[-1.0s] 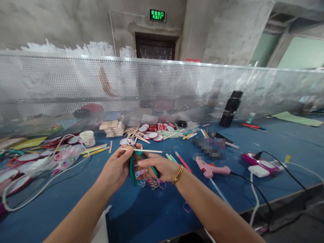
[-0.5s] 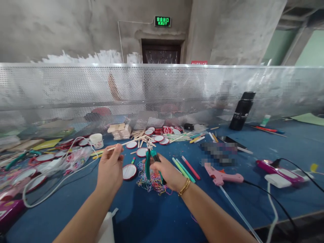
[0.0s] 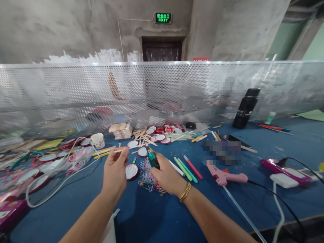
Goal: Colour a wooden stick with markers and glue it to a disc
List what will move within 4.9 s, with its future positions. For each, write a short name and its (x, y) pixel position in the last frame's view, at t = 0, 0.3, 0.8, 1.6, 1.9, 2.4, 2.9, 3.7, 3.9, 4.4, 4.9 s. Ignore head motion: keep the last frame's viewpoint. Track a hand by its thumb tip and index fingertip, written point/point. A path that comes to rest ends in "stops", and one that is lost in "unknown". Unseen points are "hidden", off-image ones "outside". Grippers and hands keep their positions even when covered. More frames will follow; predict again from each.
thin wooden stick: (116, 151) (119, 152) (120, 151) (129, 152) (129, 153) (129, 153) (130, 154) (132, 154) (131, 155) (127, 156) (124, 156)
left hand: (128, 147)/(126, 151) (130, 147)/(127, 151) (130, 147)/(127, 151) (137, 150)/(135, 147) (135, 150)/(135, 149) (136, 150)/(135, 150) (137, 150)/(136, 151) (139, 150)/(137, 151) (140, 152)/(138, 150) (138, 151)/(136, 150) (136, 151)/(134, 151)
right hand: (153, 168)/(146, 155) (153, 166)/(148, 157) (153, 166)/(148, 158) (150, 168)/(144, 160) (150, 170)/(144, 153) (150, 170)/(144, 154) (150, 170)/(148, 165) (151, 170)/(151, 167) (151, 170)/(151, 168) (150, 173)/(146, 165) (148, 174)/(142, 161)

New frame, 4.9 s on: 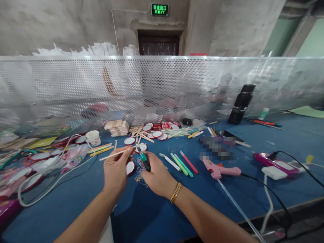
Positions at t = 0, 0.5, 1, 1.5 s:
green-handled cutting pliers: (143, 158) (144, 158) (143, 159) (167, 134)
right hand: (144, 170)/(138, 157) (144, 170)/(142, 163) (144, 171)/(139, 164) (164, 141)/(169, 135)

